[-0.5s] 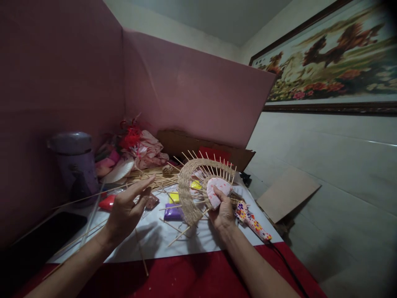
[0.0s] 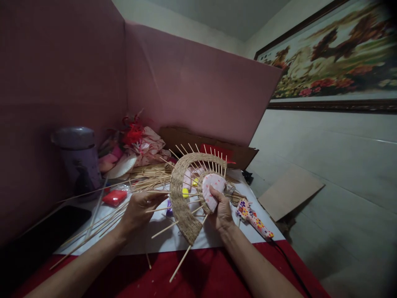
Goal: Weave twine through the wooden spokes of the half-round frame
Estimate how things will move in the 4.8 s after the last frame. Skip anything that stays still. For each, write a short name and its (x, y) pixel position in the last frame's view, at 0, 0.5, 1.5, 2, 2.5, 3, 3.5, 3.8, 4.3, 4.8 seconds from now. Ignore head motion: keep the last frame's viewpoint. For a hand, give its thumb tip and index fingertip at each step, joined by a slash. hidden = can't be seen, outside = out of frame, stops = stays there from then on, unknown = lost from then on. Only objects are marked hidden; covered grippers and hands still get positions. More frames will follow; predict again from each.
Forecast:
half-round spoked frame with woven twine: (200, 189) (198, 190) (209, 185) (211, 183) (219, 177) (237, 169) (159, 115) (149, 124) (142, 130) (147, 149)
left hand: (167, 199)/(172, 193) (165, 201)/(170, 195) (148, 185)/(150, 188) (156, 189)/(158, 192) (157, 186)/(157, 180) (206, 188)/(216, 171) (178, 154)/(177, 142) (165, 155)/(170, 144) (161, 156)/(162, 141) (167, 172)/(167, 158)
right hand: (209, 188)/(208, 185) (208, 189)/(206, 186) (215, 185)/(215, 181) (217, 183)/(218, 179) (219, 182)/(221, 178) (212, 186)/(217, 173) (194, 199)/(193, 199) (178, 216)/(178, 206) (191, 206)/(183, 213) (200, 210)/(196, 215)

